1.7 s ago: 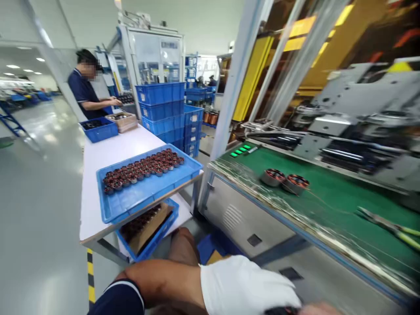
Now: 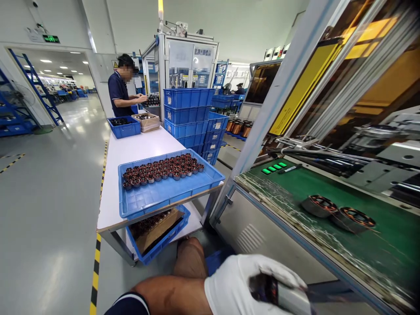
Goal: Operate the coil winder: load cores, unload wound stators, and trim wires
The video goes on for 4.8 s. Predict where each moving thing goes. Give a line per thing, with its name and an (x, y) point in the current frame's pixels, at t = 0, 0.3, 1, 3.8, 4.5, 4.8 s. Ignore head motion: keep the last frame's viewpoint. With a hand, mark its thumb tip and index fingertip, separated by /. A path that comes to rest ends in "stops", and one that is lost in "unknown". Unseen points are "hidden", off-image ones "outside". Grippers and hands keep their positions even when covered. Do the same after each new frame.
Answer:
copper-wound stator: hidden (262, 267) (293, 271) hidden hidden hidden
copper-wound stator: (319, 207) (319, 207) (319, 207) (319, 207) (323, 311) outside

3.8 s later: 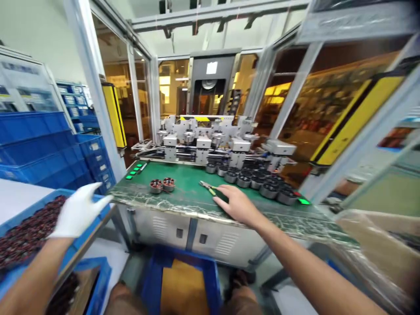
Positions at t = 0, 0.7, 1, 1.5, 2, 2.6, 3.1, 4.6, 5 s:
copper-wound stator: (156, 186) (168, 284) outside (154, 300) (154, 288) (135, 276) (147, 289) (9, 286) hidden
green-handled wire cutters: (212, 190) (212, 190) (212, 190) (212, 190) (212, 190) (215, 205) outside (203, 198) (203, 198)
left hand: (122, 195)/(114, 180) (165, 287)/(172, 270) outside outside/(153, 288) (163, 308)/(151, 271) (146, 292)/(132, 264) (159, 304)/(145, 273) (14, 294)/(13, 284) (34, 259)/(9, 261)
right hand: (212, 198)/(211, 192) (172, 280)/(179, 281) outside outside (186, 288)/(190, 304) (217, 222)/(214, 203) outside (218, 208)/(219, 196) (210, 205)/(212, 198)

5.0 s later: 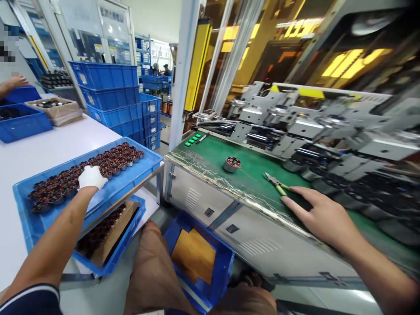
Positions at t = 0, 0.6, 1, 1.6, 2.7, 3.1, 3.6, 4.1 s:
copper-wound stator: (232, 164) (237, 160) (228, 267) (222, 252) (208, 233) (202, 223) (220, 238) (221, 254)
green-handled wire cutters: (280, 188) (280, 188) (280, 188) (280, 188) (280, 188) (281, 201) (258, 293) (261, 287)
left hand: (117, 173)/(104, 168) (241, 175)/(242, 162) (237, 280)/(241, 264) (237, 277)/(228, 237) (215, 247)/(214, 221) (213, 236)/(209, 210) (229, 255)/(231, 227) (228, 274)/(236, 244)
right hand: (284, 197)/(287, 191) (284, 187)/(290, 177) (247, 262)/(243, 264) (268, 306)/(265, 282) (291, 188)/(302, 175) (277, 220)/(282, 194) outside/(244, 267) outside/(248, 262)

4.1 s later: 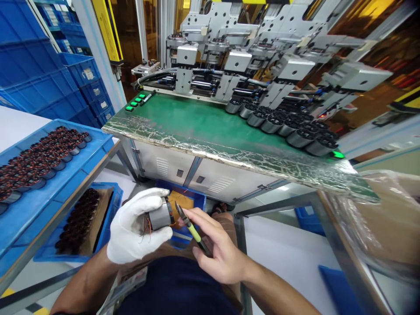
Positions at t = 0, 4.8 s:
green-handled wire cutters: (192, 228) (215, 105)
left hand: (168, 230)/(162, 203) outside

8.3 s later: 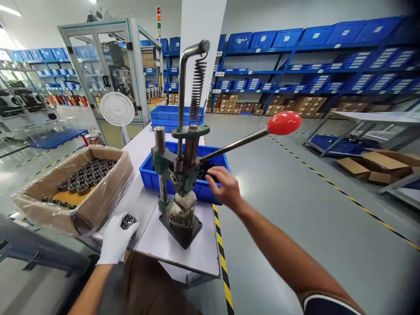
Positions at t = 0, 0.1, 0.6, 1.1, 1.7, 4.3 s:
bare steel stator core: (128, 222) (121, 226) (79, 303) outside outside (182, 211)
black plastic end cap: (129, 220) (120, 223) (70, 309) outside outside hidden
black plastic end cap: hidden hidden hidden (125, 302) outside (182, 206)
left hand: (138, 219)/(129, 212) (135, 226)/(126, 216) outside/(83, 267) outside/(85, 281) outside/(88, 301) (196, 220)/(184, 200)

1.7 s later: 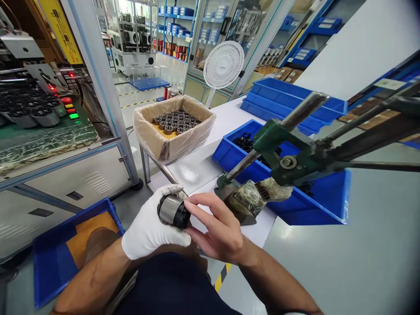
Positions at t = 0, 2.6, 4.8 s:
bare steel stator core: (171, 210) (253, 188) hidden
black plastic end cap: (182, 215) (256, 184) hidden
left hand: (192, 241)/(180, 190) (267, 204)/(260, 180) (162, 118)/(156, 113)
right hand: (187, 225)/(183, 204) outside unknown

